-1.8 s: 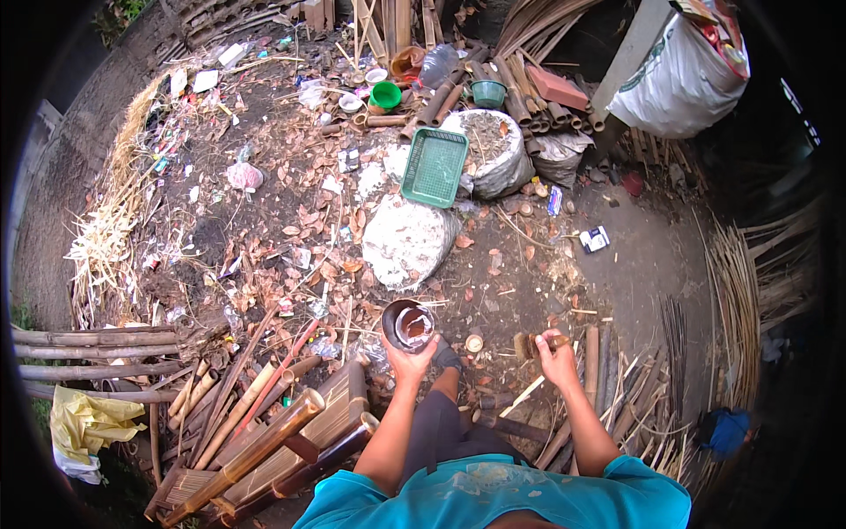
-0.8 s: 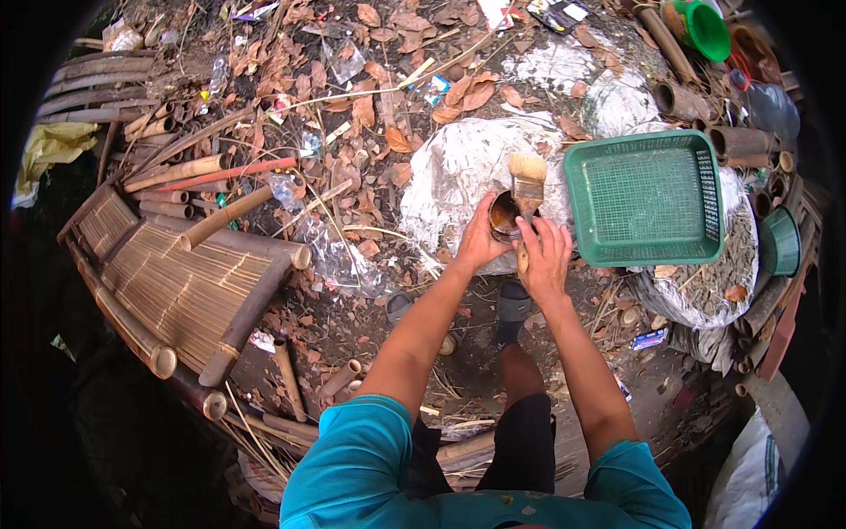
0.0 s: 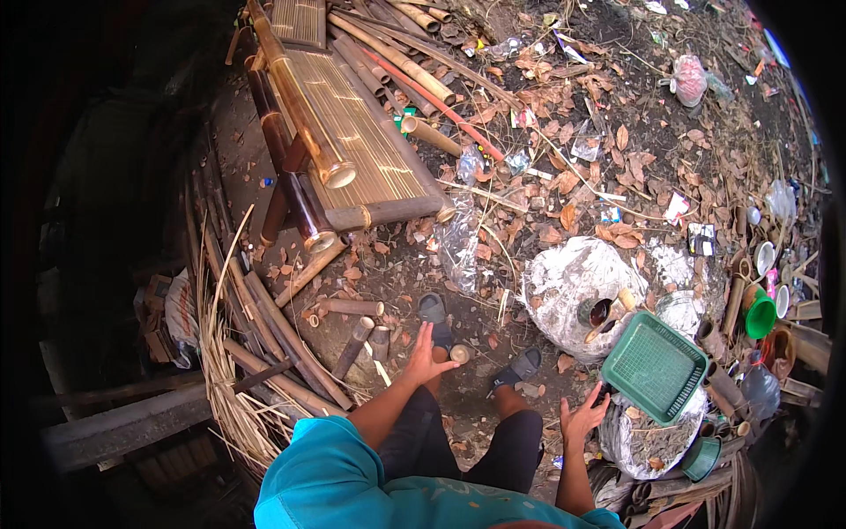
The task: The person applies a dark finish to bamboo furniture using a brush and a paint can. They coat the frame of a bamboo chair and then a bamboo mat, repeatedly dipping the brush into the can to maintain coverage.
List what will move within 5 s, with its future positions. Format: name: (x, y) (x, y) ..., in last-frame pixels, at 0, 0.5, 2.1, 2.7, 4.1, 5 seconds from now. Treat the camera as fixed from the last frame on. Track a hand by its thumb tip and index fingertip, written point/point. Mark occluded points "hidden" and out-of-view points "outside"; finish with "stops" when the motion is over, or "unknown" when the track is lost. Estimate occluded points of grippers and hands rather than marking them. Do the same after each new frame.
small blue plastic bottle: (267, 183) (267, 183) (267, 183) (285, 180) (258, 294) (532, 377)
plastic-wrapped silver tin: hidden (307, 162) (307, 162) (311, 162) (357, 379) (521, 419)
left hand: (458, 366)/(429, 323) (358, 374)/(325, 348) (252, 204)/(245, 195) (282, 186)/(284, 174) (244, 274)/(263, 259) (514, 363)/(531, 356)
right hand: (566, 402)/(604, 382) (529, 388)/(563, 362) (274, 178)/(292, 157) (304, 175)/(307, 157) (324, 373)/(362, 383) (504, 412)/(530, 426)

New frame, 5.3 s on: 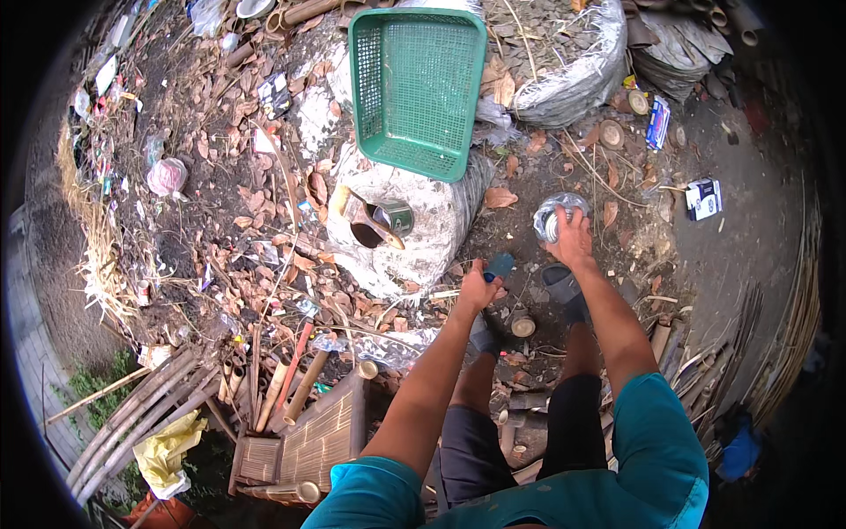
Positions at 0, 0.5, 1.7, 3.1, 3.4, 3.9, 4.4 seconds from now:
bamboo bench: (311, 450) (311, 450) (311, 450) (339, 465) (359, 475) (377, 479) (378, 471)
small blue plastic bottle: (498, 267) (498, 252) (469, 291) stops
plastic-wrapped silver tin: (560, 218) (557, 200) hidden hidden hidden hidden hidden
left hand: (499, 276)/(482, 261) (488, 258)/(468, 264) (388, 481)/(398, 476) (432, 485)/(429, 473) (469, 489)/(465, 478) (501, 475)/(495, 472) (498, 459)/(496, 454)
right hand: (550, 246)/(558, 206) (559, 230)/(558, 185) (378, 416)/(381, 394) (328, 490)/(338, 475) outside/(384, 513) outside/(445, 520) (470, 518)/(455, 508)

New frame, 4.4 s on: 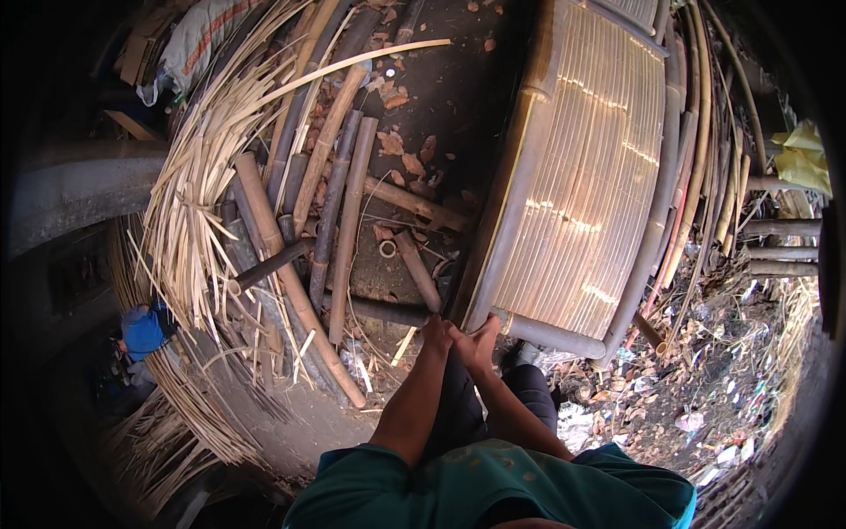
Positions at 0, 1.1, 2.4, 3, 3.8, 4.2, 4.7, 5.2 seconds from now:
bamboo bench: (582, 179) (600, 191) (597, 195) (596, 185) (596, 177) stops
left hand: (439, 310)/(444, 310) (487, 336)/(499, 335) (458, 334)/(468, 339) (422, 344)/(438, 347) (429, 307)/(422, 313) (522, 317)/(506, 315) (546, 414)/(555, 399) (560, 452)/(582, 442)
right hand: (450, 324)/(478, 312) (496, 365)/(528, 344) (631, 357)/(627, 357) (602, 351)/(590, 361) (579, 377)/(574, 383) (536, 429)/(533, 430) (509, 451)/(506, 450) (569, 457)/(568, 460)

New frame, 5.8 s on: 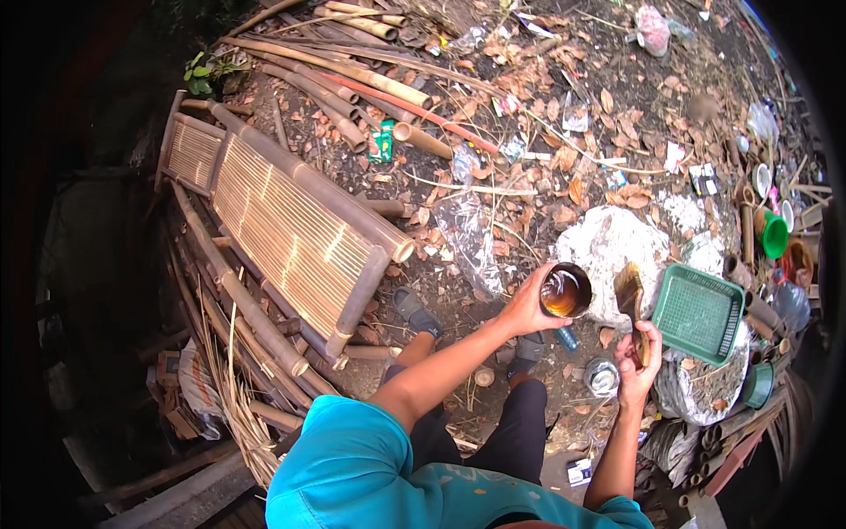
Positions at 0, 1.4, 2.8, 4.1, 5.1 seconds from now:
green paint can: (564, 291) (154, 233) (200, 322) (335, 278) (348, 268)
wooden-handled paintbrush: (633, 311) (88, 222) (171, 285) (229, 291) (263, 330)
left hand: (568, 324)/(553, 260) (180, 245)/(138, 237) (209, 307)/(198, 344) (335, 254)/(333, 292) (352, 246)/(354, 288)
right hand: (623, 352)/(638, 324) (102, 220)/(108, 207) (164, 260)/(174, 259) (236, 287)/(232, 290) (277, 327)/(270, 332)

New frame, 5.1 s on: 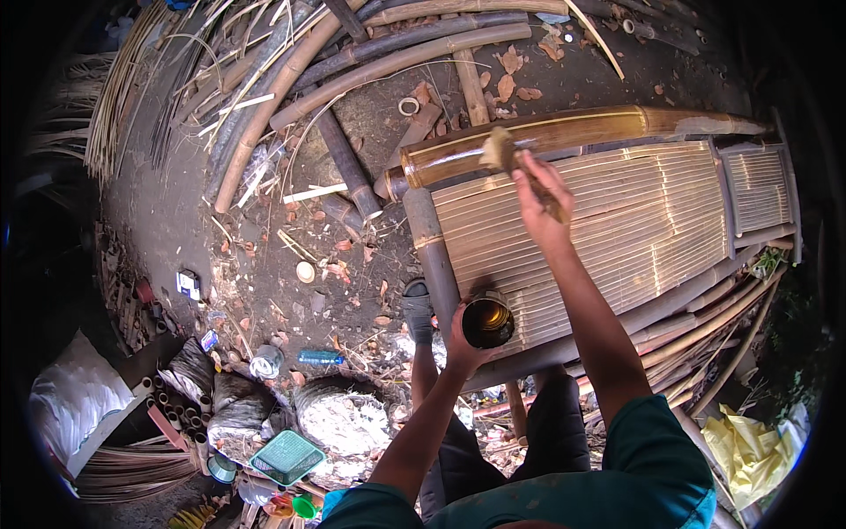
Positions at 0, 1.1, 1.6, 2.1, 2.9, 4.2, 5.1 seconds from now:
green paint can: (488, 321) (477, 324) (415, 328) (396, 332) (409, 328) (395, 344) (372, 349)
wooden-handled paintbrush: (522, 172) (599, 157) (541, 183) (524, 188) (499, 196) (422, 212) (408, 224)
left hand: (502, 343)/(464, 305) (499, 342)/(458, 306) (449, 344)/(380, 330) (432, 348)/(360, 336) (443, 342)/(370, 332) (430, 357)/(358, 350) (408, 360)/(341, 357)
right hand: (505, 184)/(509, 162) (598, 161)/(599, 153) (524, 195)/(522, 174) (521, 181)/(525, 171) (490, 194)/(499, 181) (418, 234)/(402, 229) (411, 233)/(401, 229)

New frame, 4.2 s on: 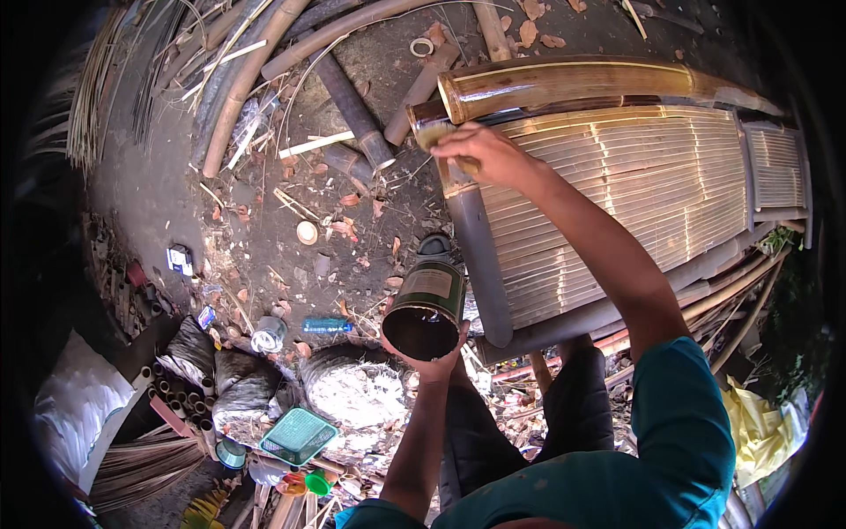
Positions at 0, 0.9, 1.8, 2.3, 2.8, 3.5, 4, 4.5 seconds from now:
green paint can: (426, 312) (399, 320) (416, 304) (434, 291) (457, 258) (558, 213) (504, 225) (429, 260)
wooden-handled paintbrush: (457, 153) (436, 169) (493, 263) (635, 128) (614, 113) (685, 105) (684, 146) (544, 143)
left hand: (467, 325)/(382, 323) (442, 331)/(361, 333) (454, 320)/(370, 318) (474, 314)/(380, 304) (481, 281)/(435, 259) (582, 239)/(558, 215) (527, 247)/(493, 226) (471, 282)/(377, 281)
right hand: (452, 180)/(433, 174) (441, 179)/(427, 175) (490, 256)/(480, 247) (622, 128)/(627, 124) (613, 113)/(611, 103) (691, 106)/(689, 103) (673, 138)/(673, 135) (536, 148)/(534, 140)

